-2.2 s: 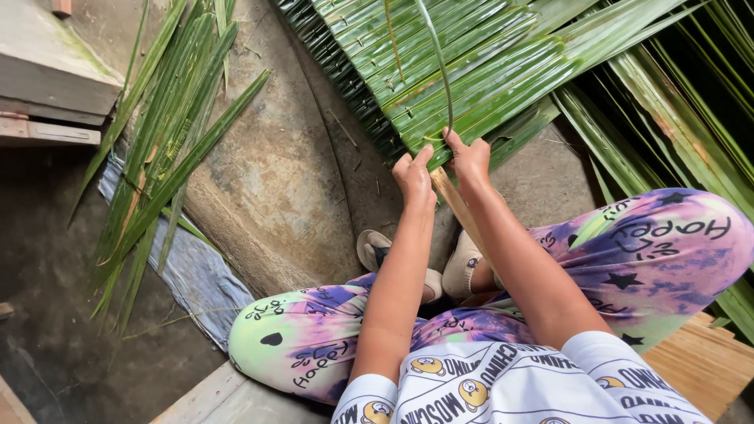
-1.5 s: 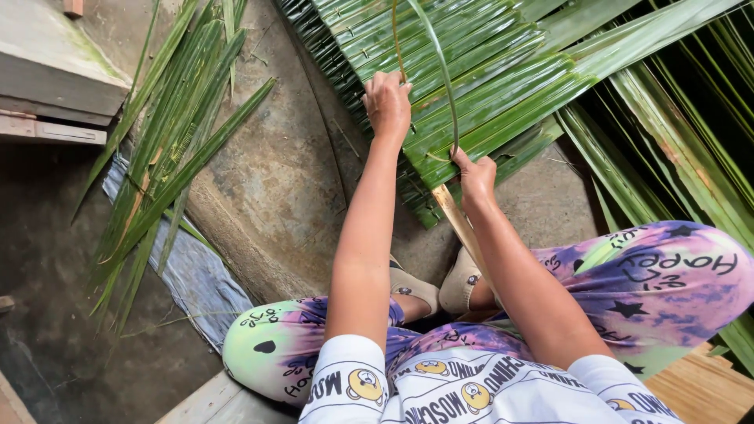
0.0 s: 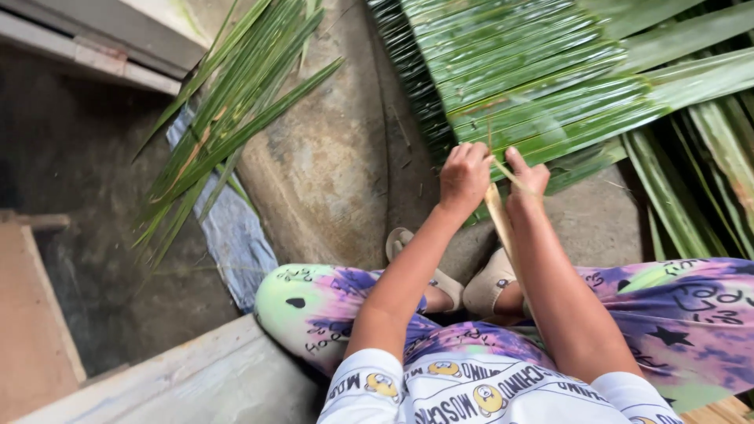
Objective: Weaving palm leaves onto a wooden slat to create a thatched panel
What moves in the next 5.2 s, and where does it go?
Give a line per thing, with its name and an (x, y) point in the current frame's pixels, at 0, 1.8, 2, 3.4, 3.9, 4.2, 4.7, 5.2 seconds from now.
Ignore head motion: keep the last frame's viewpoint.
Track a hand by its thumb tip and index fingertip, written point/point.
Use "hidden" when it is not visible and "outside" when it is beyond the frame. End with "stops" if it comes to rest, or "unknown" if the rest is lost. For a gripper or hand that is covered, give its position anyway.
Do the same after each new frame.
thatched palm panel on wooden slat: (512, 71) (487, 60) stops
thin green stitching strip: (512, 159) (526, 102) stops
long green palm leaf: hidden hidden hidden hidden hidden (697, 327) (479, 210) (468, 191)
left hand: (494, 159)/(488, 158) (471, 222)/(471, 213) (449, 227)/(451, 218) (469, 267)/(468, 250) (561, 296)/(554, 237) (535, 295)/(551, 275) (353, 231)/(344, 198) (451, 199)/(445, 187)

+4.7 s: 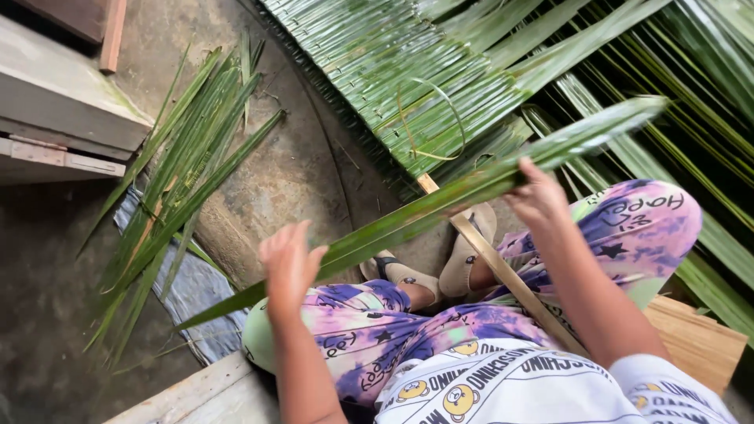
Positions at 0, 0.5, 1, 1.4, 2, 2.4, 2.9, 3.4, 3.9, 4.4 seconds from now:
long green palm leaf: (442, 203) (428, 190) (433, 188) (433, 193) (437, 185) (429, 192) (437, 186) (442, 182) (491, 143) (511, 123)
left hand: (329, 247)/(314, 219) (414, 199)/(406, 190) (419, 196)/(411, 191) (418, 201)/(414, 185) (418, 202)/(417, 183) (417, 204)/(400, 190) (431, 189)/(420, 198) (436, 183)/(426, 185) (435, 180)/(425, 181) (434, 177)/(423, 179)
right hand: (530, 153)/(526, 159) (458, 162)/(465, 169) (470, 158)/(474, 164) (462, 162)/(466, 168) (447, 171)/(452, 177) (442, 174)/(446, 182) (446, 173)/(450, 180) (463, 169)/(460, 192) (518, 135)/(493, 151) (475, 118)/(496, 137)

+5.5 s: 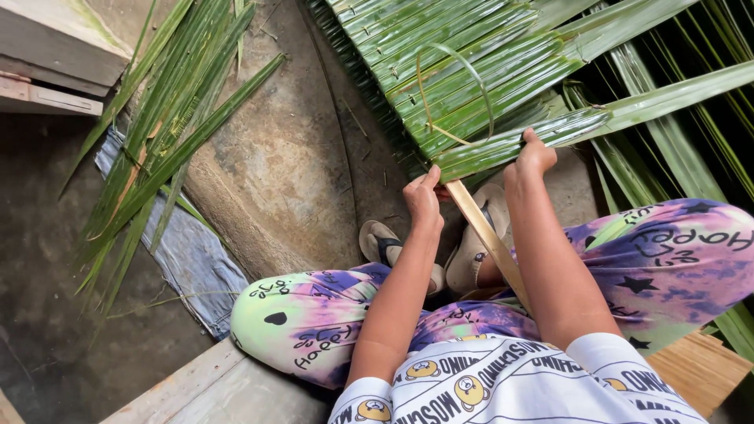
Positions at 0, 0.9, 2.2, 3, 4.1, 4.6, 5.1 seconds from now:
thatched palm panel on wooden slat: (448, 59) (448, 59) (448, 59) (453, 50) (466, 43) (458, 42) (462, 32)
thin green stitching strip: (459, 57) (459, 57) (459, 57) (459, 57) (459, 57) (471, 42) (467, 91)
long green palm leaf: (554, 130) (555, 125) (558, 123) (560, 112) (548, 110) (542, 107) (550, 107)
left hand: (435, 165)/(441, 175) (463, 153)/(435, 139) (437, 163)/(445, 175) (445, 142)/(435, 144) (451, 132)/(441, 135) (430, 105)/(427, 97) (453, 111)/(450, 97)
right hand: (532, 123)/(545, 137) (529, 122)/(544, 133) (533, 117)/(544, 127) (529, 110)/(531, 119) (474, 122)/(481, 137) (465, 125)/(476, 136) (463, 124)/(473, 133)

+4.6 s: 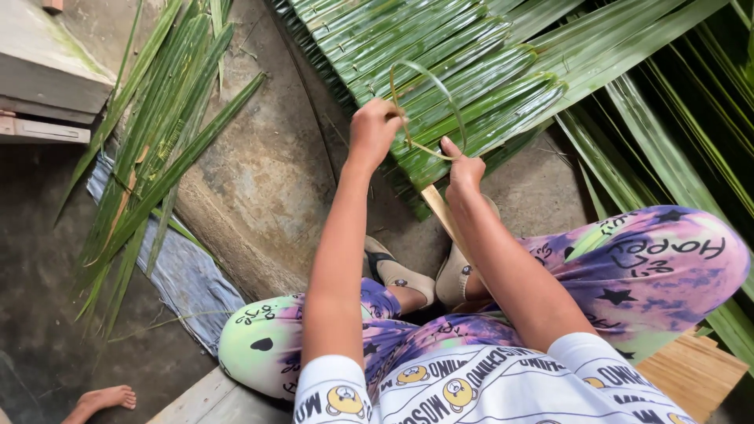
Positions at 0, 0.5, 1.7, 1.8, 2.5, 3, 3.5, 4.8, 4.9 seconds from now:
thatched palm panel on wooden slat: (424, 68) (424, 62) (425, 95) (423, 92) (429, 93) (423, 100) (425, 100) (428, 90) (429, 97)
thin green stitching strip: (429, 74) (434, 118) (422, 116) (413, 78) (432, 142) (435, 142) (446, 149) (407, 112) (437, 138)
long green palm leaf: (518, 121) (525, 120) (518, 134) (517, 131) (515, 134) (513, 136) (513, 133) (525, 135) (527, 143)
left hand: (405, 127)/(401, 120) (430, 130)/(427, 116) (398, 177)/(400, 170) (413, 180)/(417, 172) (413, 200)/(416, 197) (422, 190)/(427, 196) (409, 190)/(413, 185) (435, 175)/(446, 166) (452, 185)/(463, 186)
right hand: (444, 143)/(456, 152) (441, 143)/(452, 150) (445, 146)/(459, 152) (444, 146)/(459, 154) (448, 146)/(460, 152) (447, 147)/(457, 153) (447, 146)/(458, 152) (440, 158)/(456, 168) (439, 158)/(455, 167)

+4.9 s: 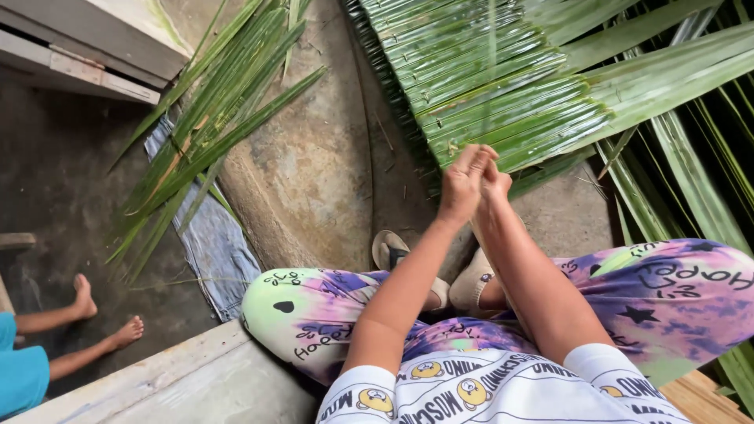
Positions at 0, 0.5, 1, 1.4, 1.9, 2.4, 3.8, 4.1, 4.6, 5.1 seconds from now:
thatched palm panel on wooden slat: (483, 71) (472, 79) (464, 69) (510, 34) stops
thin green stitching strip: (489, 100) (486, 212) (485, 142) (483, 56) stops
long green palm leaf: (565, 137) (552, 138) (547, 136) (588, 131) (588, 131) (588, 131) hidden hidden hidden hidden
long green palm leaf: hidden hidden hidden hidden hidden hidden hidden hidden (537, 179) (486, 180)
left hand: (491, 156)/(501, 159) (550, 231)/(553, 241) (493, 193)/(508, 180) (363, 184)/(343, 156) (330, 196)/(320, 181) (336, 196)/(329, 178) (368, 205)/(359, 183) (468, 256)/(451, 210) (401, 223)/(402, 173) (462, 189)/(452, 182)
right hand: (475, 144)/(487, 158) (468, 145)/(478, 158) (465, 139)/(470, 159) (654, 135)/(643, 135) (681, 215)/(705, 203) (721, 240)/(750, 238) unknown

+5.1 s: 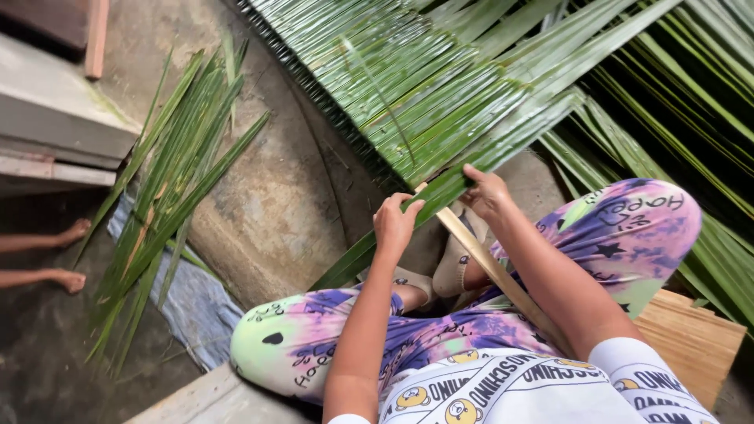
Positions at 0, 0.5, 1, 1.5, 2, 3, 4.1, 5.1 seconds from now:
long green palm leaf: (445, 188) (434, 193) (435, 191) (433, 195) (431, 193) (490, 140) (515, 150) (489, 134)
left hand: (423, 204)/(413, 199) (413, 210)/(407, 200) (419, 198)/(413, 196) (422, 199)/(416, 196) (424, 202)/(399, 204) (427, 182)/(417, 185) (412, 191)/(417, 197) (412, 176)/(405, 186)
right hand: (466, 166)/(473, 170) (456, 169)/(462, 173) (455, 168)/(459, 171) (442, 179)/(446, 181) (443, 180)/(448, 183) (480, 140)/(485, 146) (489, 154)/(490, 168) (467, 141)/(472, 150)

